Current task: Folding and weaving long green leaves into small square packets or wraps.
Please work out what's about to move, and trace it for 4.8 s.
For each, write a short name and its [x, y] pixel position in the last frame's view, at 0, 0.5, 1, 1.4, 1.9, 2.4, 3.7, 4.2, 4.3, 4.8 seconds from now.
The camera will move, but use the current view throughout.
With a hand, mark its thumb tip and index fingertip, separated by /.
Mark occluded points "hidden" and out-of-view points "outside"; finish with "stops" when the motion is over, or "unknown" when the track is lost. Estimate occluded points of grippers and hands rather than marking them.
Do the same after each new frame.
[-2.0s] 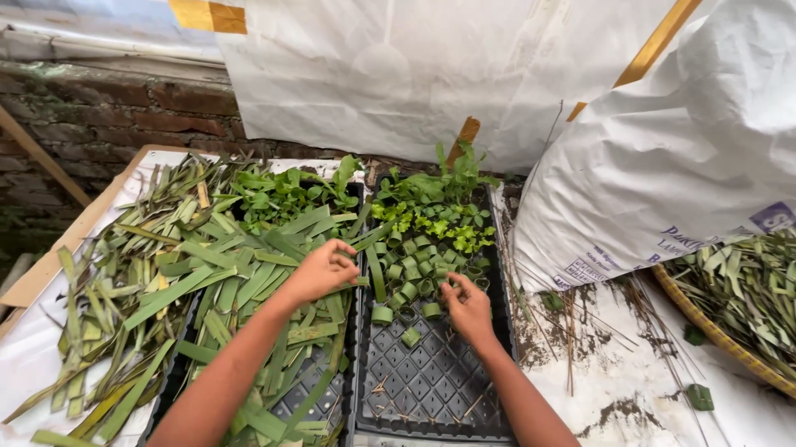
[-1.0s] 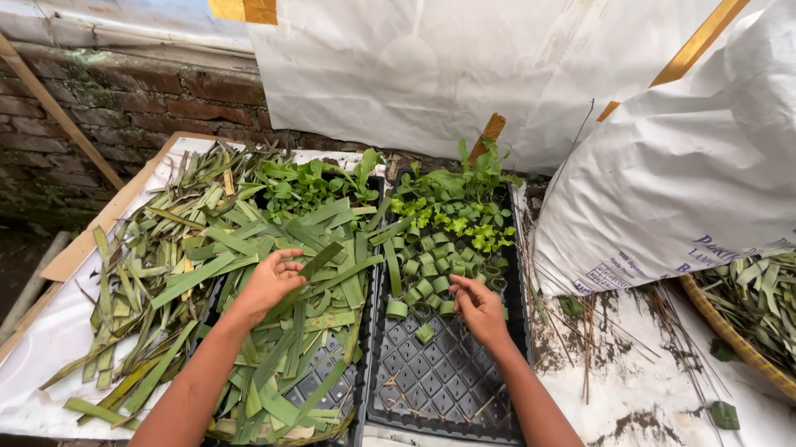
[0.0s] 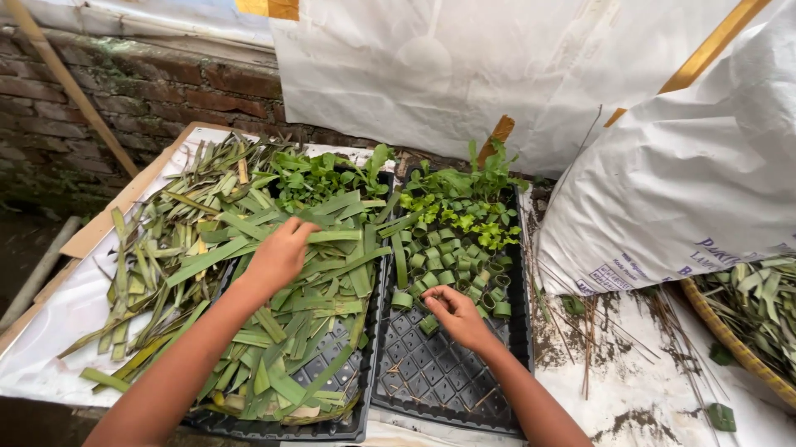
green leaf strip for rolling: hidden hidden hidden hidden hidden hidden [338, 295] [320, 273] [334, 273] [403, 262]
left hand: [299, 248]/[315, 231] [292, 306]/[300, 271] [284, 274]/[286, 250] [288, 297]/[286, 259] [322, 311]/[317, 271] [306, 282]/[310, 245] [331, 308]/[332, 277] [298, 288]/[294, 245] [327, 285]/[322, 239] [406, 275]/[406, 223]
right hand: [428, 302]/[422, 298] [428, 306]/[425, 303] [432, 303]/[427, 301] [431, 306]/[427, 305] [429, 307]/[425, 306] [427, 310]/[423, 309] [374, 282]/[358, 272] [351, 285]/[344, 254] [356, 283]/[351, 251] [410, 267]/[404, 258]

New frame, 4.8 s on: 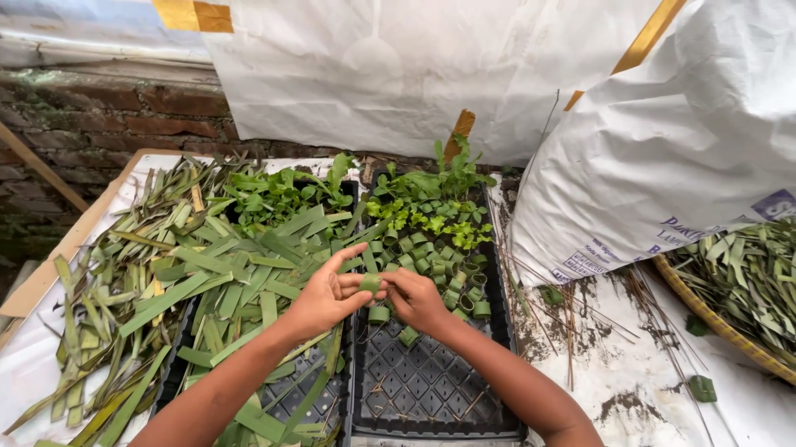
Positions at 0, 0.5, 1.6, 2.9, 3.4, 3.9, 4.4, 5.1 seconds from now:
green leaf strip for rolling: [371, 283] [387, 257] [400, 273] [397, 279] [401, 279] [394, 285] [403, 273] [407, 279]
left hand: [373, 299]/[368, 243] [389, 263]/[376, 230] [400, 292]/[402, 257] [391, 288]/[411, 290] [386, 291]/[408, 284] [396, 287]/[390, 263] [396, 284]/[393, 260] [405, 294]/[396, 261]
right hand: [380, 285]/[372, 277] [388, 294]/[387, 304] [414, 273]/[411, 285] [404, 274]/[404, 284] [406, 275]/[405, 283] [400, 291]/[403, 294] [412, 277]/[410, 280] [411, 284]/[411, 289]

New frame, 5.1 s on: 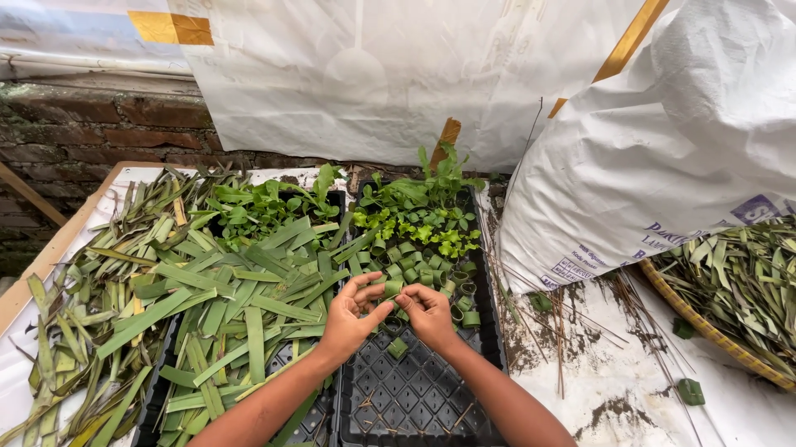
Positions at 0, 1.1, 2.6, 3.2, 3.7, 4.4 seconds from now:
left hand: [390, 305]/[380, 272] [390, 308]/[365, 258] [390, 303]/[370, 260] [384, 296]/[364, 260] [384, 295]/[366, 259] [394, 299]/[386, 283]
right hand: [396, 294]/[396, 300] [386, 301]/[384, 297] [392, 292]/[392, 295] [393, 295]/[390, 287] [391, 301]/[390, 286] [414, 281]/[394, 278]

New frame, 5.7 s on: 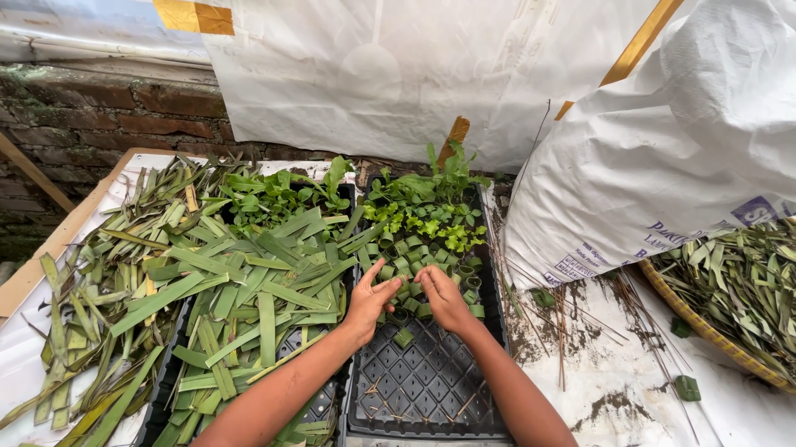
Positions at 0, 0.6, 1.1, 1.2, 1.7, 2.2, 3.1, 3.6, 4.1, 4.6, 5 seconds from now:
left hand: [399, 281]/[382, 261] [396, 279]/[385, 262] [392, 276]/[383, 263] [392, 277]/[383, 264] [395, 282]/[390, 265] [403, 291]/[396, 271] [403, 285]/[394, 269] stops
right hand: [425, 273]/[415, 279] [403, 290]/[409, 286] [407, 294]/[410, 278] [408, 293]/[407, 283] [408, 286]/[402, 285] [408, 292]/[406, 292] [436, 268]/[415, 265] [415, 281]/[410, 271] stops

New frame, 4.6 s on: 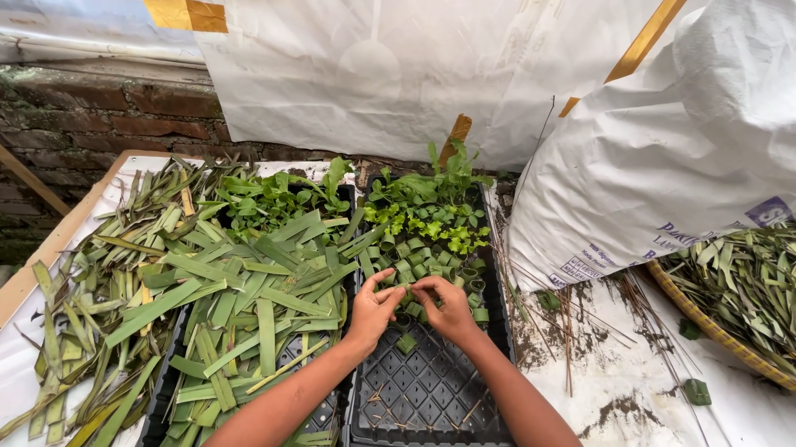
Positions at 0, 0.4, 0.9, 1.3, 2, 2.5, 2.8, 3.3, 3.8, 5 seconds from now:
left hand: [403, 290]/[394, 271] [399, 292]/[390, 269] [402, 294]/[393, 264] [401, 294]/[390, 263] [403, 305]/[401, 279] [400, 301]/[393, 277] [398, 294]/[388, 274] [395, 296]/[388, 276] [397, 294]/[383, 276] [402, 297]/[389, 288]
right hand: [417, 287]/[413, 286] [415, 292]/[416, 292] [408, 299]/[409, 302] [407, 300]/[407, 305] [406, 307]/[418, 303] [411, 304]/[416, 307] [413, 295]/[418, 291] [411, 293]/[418, 290] [416, 289]/[422, 286] [416, 292]/[426, 289]

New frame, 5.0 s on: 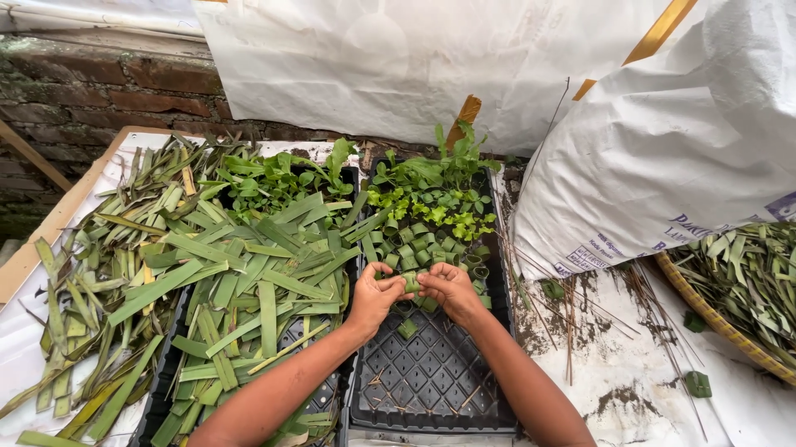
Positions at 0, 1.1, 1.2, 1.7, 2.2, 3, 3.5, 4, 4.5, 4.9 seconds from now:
thin brown stick: hidden hidden hidden hidden hidden [584, 297] [582, 295] [689, 354] [542, 326] [486, 310]
right hand: [420, 277]/[430, 274] [423, 276]/[427, 271] [423, 277]/[425, 271] [423, 275]/[433, 272] [423, 276]/[430, 273] [544, 270]/[538, 260] [513, 248]/[511, 244] [581, 252]/[574, 243] [434, 296]/[429, 288] [418, 298]/[424, 297]

